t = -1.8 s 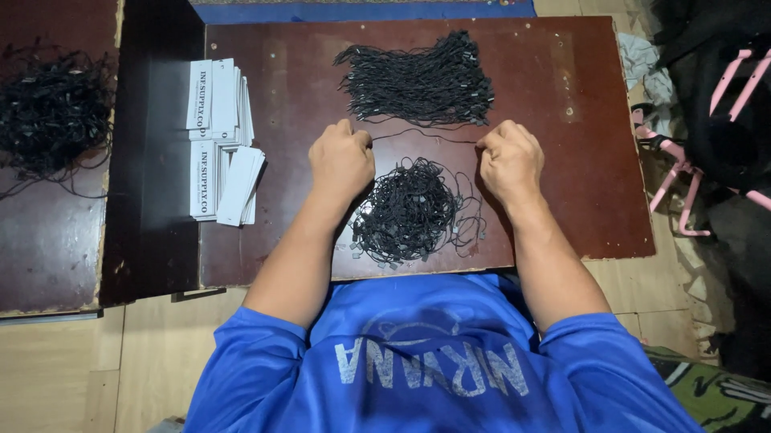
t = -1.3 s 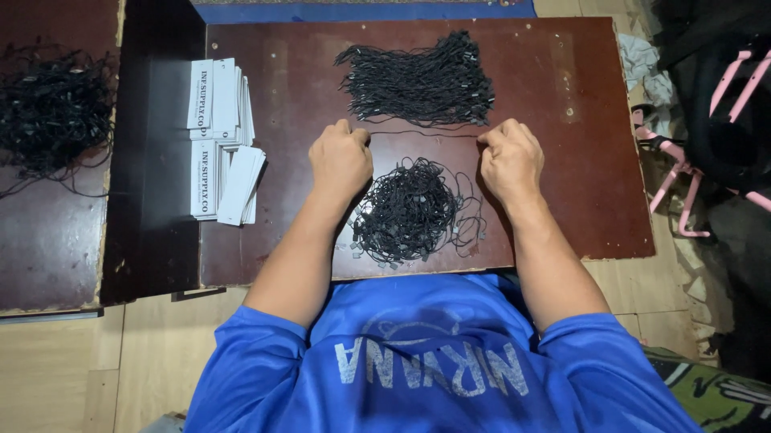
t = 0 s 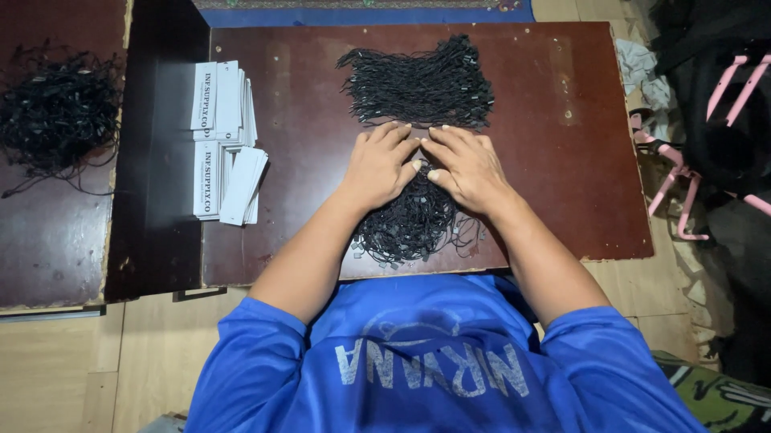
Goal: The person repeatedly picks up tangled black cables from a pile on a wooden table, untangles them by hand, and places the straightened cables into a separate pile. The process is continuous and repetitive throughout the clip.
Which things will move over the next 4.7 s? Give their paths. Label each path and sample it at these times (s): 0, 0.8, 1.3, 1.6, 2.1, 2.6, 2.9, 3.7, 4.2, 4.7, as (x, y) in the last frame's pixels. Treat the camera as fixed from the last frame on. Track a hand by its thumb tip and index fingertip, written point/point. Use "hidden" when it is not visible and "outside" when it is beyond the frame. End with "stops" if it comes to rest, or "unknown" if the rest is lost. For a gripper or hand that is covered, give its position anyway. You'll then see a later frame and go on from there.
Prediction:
left hand: (419, 162)/(419, 142) (429, 176)/(426, 149) (401, 157)/(409, 142) (403, 169)/(411, 164) (407, 173)/(411, 169) (409, 175)/(412, 169) (408, 174)/(412, 168) (434, 191)/(440, 168) (418, 179)/(415, 183) (382, 137)/(379, 139)
right hand: (430, 175)/(423, 142) (474, 149)/(465, 143) (467, 150)/(459, 142) (442, 175)/(438, 170) (428, 185)/(428, 189) (444, 174)/(444, 171) (454, 159)/(454, 161) (437, 170)/(435, 166) (475, 141)/(475, 137) (487, 133)/(488, 130)

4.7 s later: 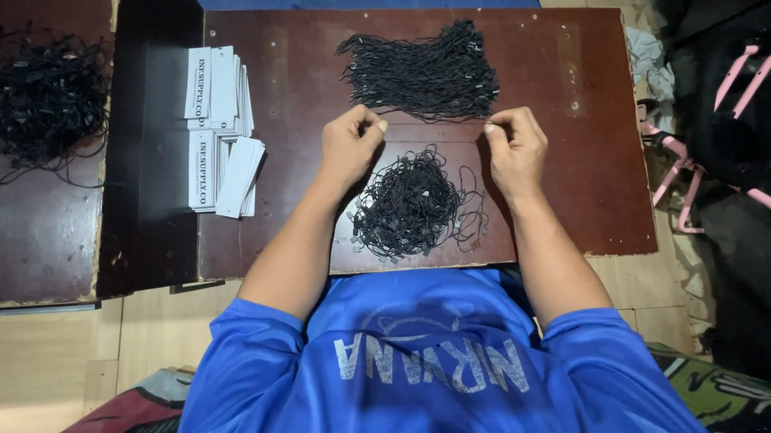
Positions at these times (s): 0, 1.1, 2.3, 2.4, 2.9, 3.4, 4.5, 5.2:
thin black cable: (435, 142) (425, 131) (428, 129) (428, 129) (427, 125) (423, 122) (426, 117) hidden
left hand: (383, 127)/(380, 128) (369, 135)/(362, 134) (366, 138)/(368, 139) (365, 138)/(367, 139) (359, 133)/(364, 135) (378, 136)/(380, 133) (391, 141)/(398, 130) (425, 172)/(421, 171)
right hand: (491, 122)/(493, 120) (481, 136)/(480, 131) (496, 137)/(488, 141) (496, 138)/(488, 141) (494, 136)/(485, 131) (465, 141)/(454, 125) (467, 138)/(461, 125) (456, 146)/(449, 140)

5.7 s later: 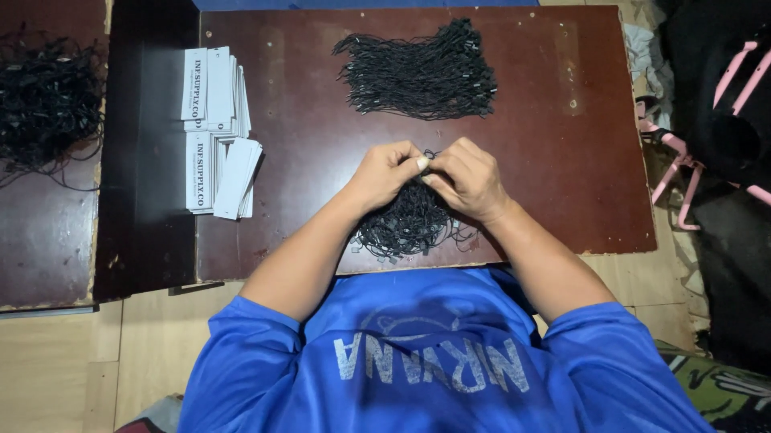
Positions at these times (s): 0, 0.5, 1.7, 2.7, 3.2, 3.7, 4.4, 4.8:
thin black cable: (430, 165) (431, 166) (448, 165) (444, 152) (447, 158) (429, 133) stops
left hand: (423, 162)/(424, 166) (424, 168)/(426, 171) (436, 182)/(438, 177) (402, 160)/(392, 164) (435, 178)/(437, 175) (373, 131)/(364, 132) (354, 127)/(355, 125) (361, 139)/(366, 137)
right hand: (424, 176)/(429, 167) (428, 170)/(434, 166) (472, 135)/(470, 141) (499, 118)/(501, 113) (478, 133)/(476, 139) (490, 126)/(489, 119) (505, 130)/(492, 129) (496, 136)/(487, 135)

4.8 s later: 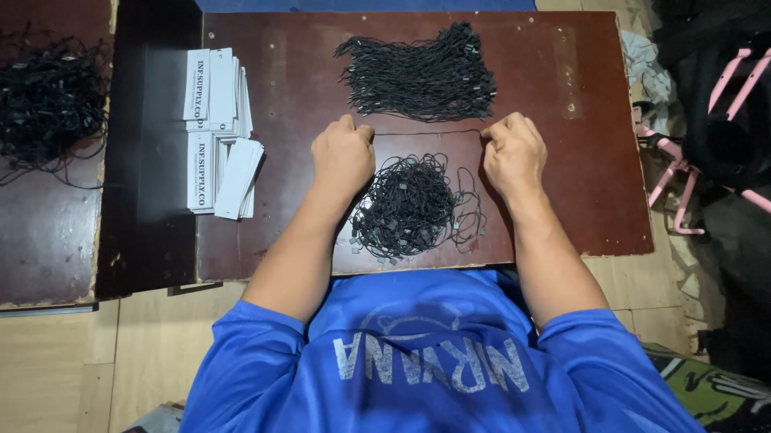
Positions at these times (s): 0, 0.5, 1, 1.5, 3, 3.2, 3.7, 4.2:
left hand: (362, 141)/(367, 139) (369, 139)/(372, 121) (380, 142)/(383, 113) (402, 150)/(409, 131) (424, 167)/(423, 165) (423, 168)/(424, 168) (411, 160)/(406, 162) (432, 174)/(432, 158)
right hand: (496, 139)/(487, 138) (494, 137)/(486, 131) (480, 138)/(473, 126) (444, 149)/(435, 123) (427, 175)/(429, 168) (426, 174)/(430, 167) (444, 158)/(446, 160) (437, 161)/(438, 163)

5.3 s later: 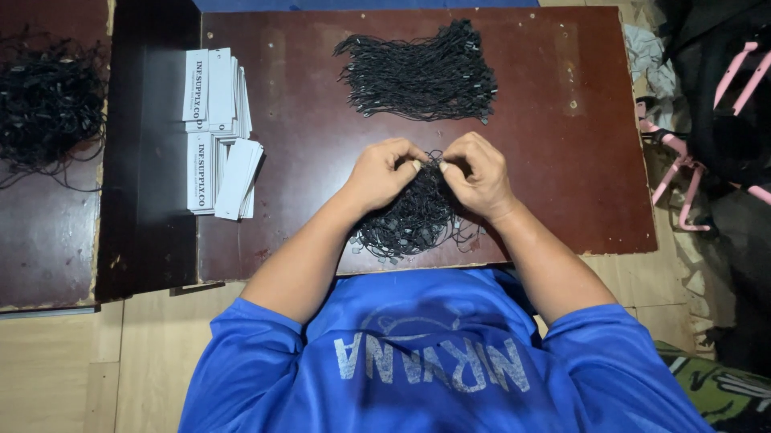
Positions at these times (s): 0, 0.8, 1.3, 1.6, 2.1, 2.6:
thin black cable: (434, 158) (421, 149) (423, 148) (424, 151) (424, 160) (412, 147)
left hand: (419, 164)/(425, 160) (386, 144)/(398, 139) (396, 151)/(403, 145) (428, 169)/(430, 127) (430, 177)/(433, 176) (433, 180)/(441, 171)
right hand: (442, 159)/(445, 158) (450, 150)/(447, 148) (456, 148)/(444, 142) (443, 158)/(438, 156) (468, 138)/(463, 134) (447, 151)/(446, 153)

